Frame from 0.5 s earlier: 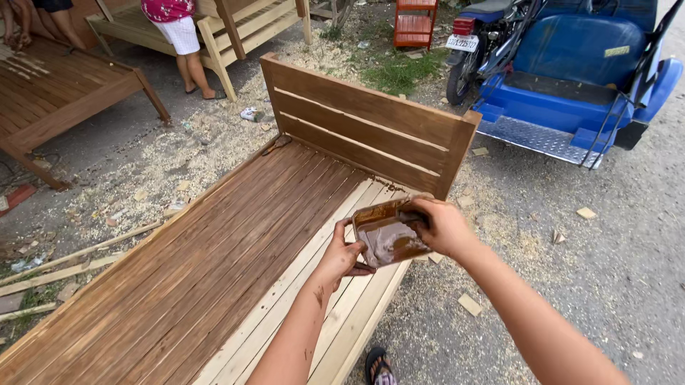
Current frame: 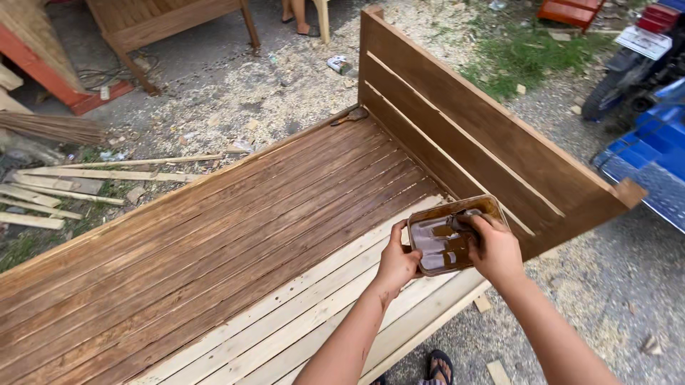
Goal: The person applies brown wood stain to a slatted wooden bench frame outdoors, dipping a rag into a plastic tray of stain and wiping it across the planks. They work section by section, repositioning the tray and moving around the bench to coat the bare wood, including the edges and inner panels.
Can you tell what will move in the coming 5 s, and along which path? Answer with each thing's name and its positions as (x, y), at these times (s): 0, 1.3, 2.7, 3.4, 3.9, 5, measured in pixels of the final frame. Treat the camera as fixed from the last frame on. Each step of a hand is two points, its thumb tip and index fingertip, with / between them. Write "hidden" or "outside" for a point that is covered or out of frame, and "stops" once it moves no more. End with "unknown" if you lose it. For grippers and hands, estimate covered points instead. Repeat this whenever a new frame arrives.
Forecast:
plastic tray of brown stain: (454, 235) (389, 208) (391, 200) stops
dark stain-soaked rag: (467, 222) (452, 205) (522, 262) (498, 235) (504, 245) (520, 256)
left hand: (419, 251)/(409, 222) (381, 215)/(369, 202) (403, 274)/(397, 258) (404, 270)/(398, 253) (405, 268)/(399, 252) (405, 264)/(401, 249)
right hand: (473, 237)/(467, 216) (457, 213)/(450, 211) (529, 267)/(526, 267) (513, 249)/(508, 246) (517, 256)/(513, 254) (530, 266)/(530, 265)

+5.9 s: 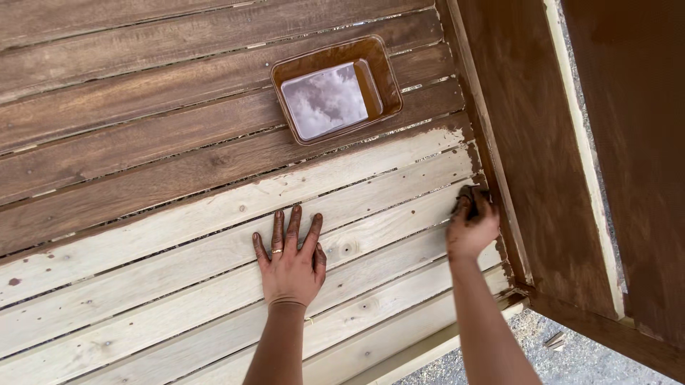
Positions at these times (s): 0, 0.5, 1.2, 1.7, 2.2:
dark stain-soaked rag: (468, 201) (428, 189) (435, 142) (356, 91) (306, 172)
left hand: (317, 246)/(318, 211) (312, 253)/(296, 217) (313, 254)/(293, 216) (313, 245)/(294, 207) (294, 236)/(276, 207)
right hand: (461, 202)/(472, 193) (425, 195)/(430, 177) (435, 140)/(441, 133) (365, 111)/(358, 95) (308, 176)/(297, 156)

